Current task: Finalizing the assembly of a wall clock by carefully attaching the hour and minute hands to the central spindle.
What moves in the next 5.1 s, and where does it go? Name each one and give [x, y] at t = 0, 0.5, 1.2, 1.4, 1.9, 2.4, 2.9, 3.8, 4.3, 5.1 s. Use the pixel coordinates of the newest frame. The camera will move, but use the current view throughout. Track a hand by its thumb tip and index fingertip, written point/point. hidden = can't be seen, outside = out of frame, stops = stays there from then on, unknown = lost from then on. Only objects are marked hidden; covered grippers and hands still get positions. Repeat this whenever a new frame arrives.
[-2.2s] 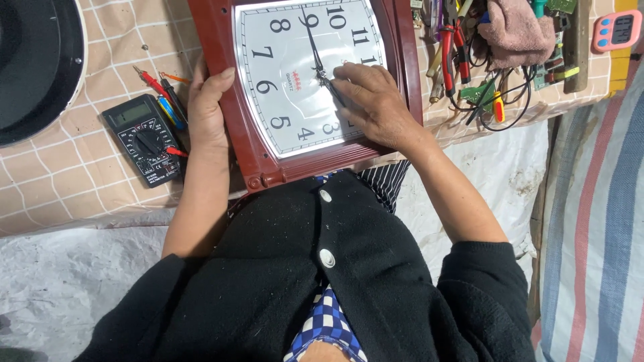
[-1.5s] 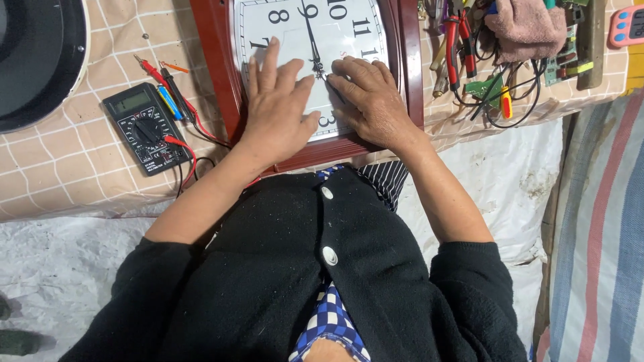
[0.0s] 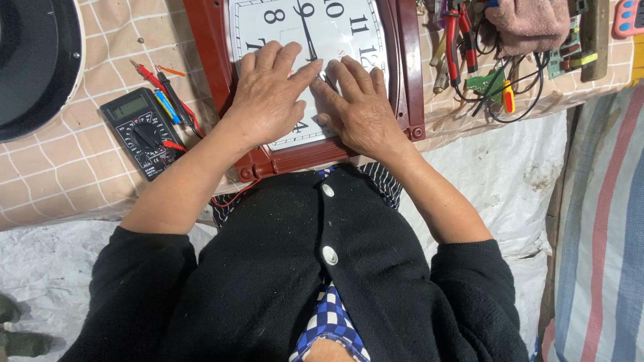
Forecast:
left hand: [300, 103]/[317, 63] [300, 100]/[317, 61] [297, 96]/[317, 61] [297, 96]/[317, 61] [298, 97]/[317, 61] [301, 103]/[309, 60] [300, 102]/[311, 61] [292, 98]/[310, 61] [139, 20]/[126, 46] [146, 47]/[141, 51]
right hand: [316, 117]/[315, 77] [324, 103]/[317, 82] [323, 108]/[318, 81] [321, 110]/[319, 80] [319, 114]/[319, 81] [320, 111]/[329, 68] [313, 108]/[321, 66] [312, 114]/[316, 63] [389, 80]/[417, 42] [394, 98]/[416, 61]

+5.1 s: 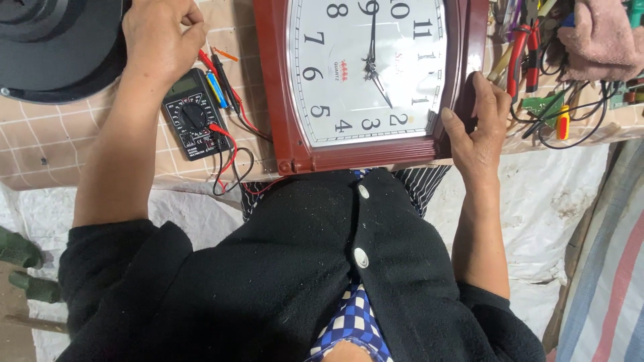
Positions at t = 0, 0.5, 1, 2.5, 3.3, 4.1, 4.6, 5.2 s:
red-framed wall clock: [368, 66] [372, 65] [384, 67] stops
black digital multimeter: [194, 115] [194, 115] [194, 115] [193, 122] [189, 111] [157, 116] [167, 117] [167, 117]
left hand: [201, 24]/[196, 28] outside/[157, 8] [187, 37]/[186, 42] [198, 51]/[195, 46] [229, 128]/[165, 67] [184, 93]/[167, 69] [187, 30]/[180, 31] [180, 21]/[162, 21]
right hand: [446, 110]/[478, 74] [452, 109]/[486, 75] [463, 107]/[495, 75] stops

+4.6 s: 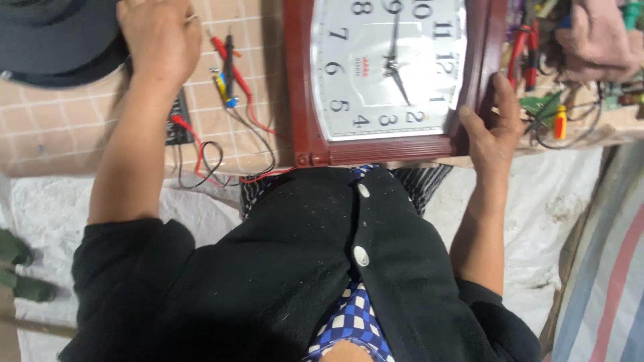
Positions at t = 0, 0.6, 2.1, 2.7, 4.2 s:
small metal nut: hidden hidden [416, 124] [430, 115] [415, 72]
left hand: [191, 23]/[185, 24] [185, 14]/[168, 13] [418, 118]/[411, 130] [338, 68]/[341, 38] [299, 100]/[295, 104]
right hand: [465, 108]/[499, 79] [465, 109]/[499, 75] [417, 125]/[420, 122] [434, 118]/[432, 121] [416, 75]/[420, 77]

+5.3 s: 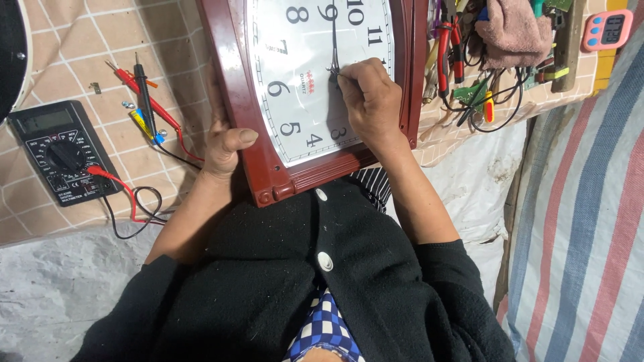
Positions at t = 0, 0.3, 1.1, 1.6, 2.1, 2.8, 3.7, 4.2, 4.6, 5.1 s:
left hand: [251, 137]/[242, 128] [246, 138]/[235, 122] [225, 161]/[210, 130] [244, 138]/[226, 99] [249, 134]/[229, 88] [251, 140]/[218, 67] [255, 160]/[228, 81] [257, 166]/[234, 79] stops
right hand: [342, 76]/[344, 75] [342, 74]/[347, 79] [343, 72]/[349, 79] [341, 71]/[348, 80] [341, 70]/[350, 81] [343, 74]/[346, 80] [348, 81]/[351, 85] [347, 84]/[350, 88] stops

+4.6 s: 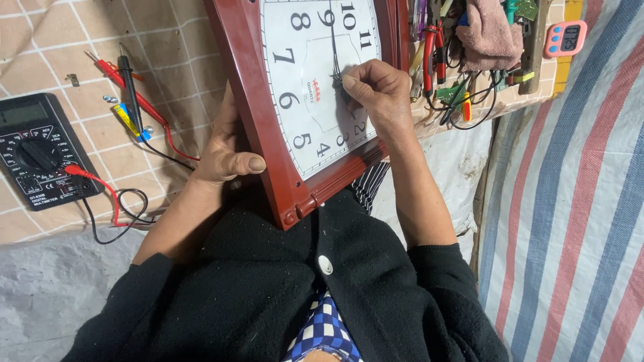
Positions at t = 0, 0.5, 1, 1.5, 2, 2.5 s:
left hand: [260, 162]/[238, 77] [261, 163]/[240, 75] [261, 165]/[240, 81] [257, 160]/[237, 77] [217, 103]/[213, 58] unknown

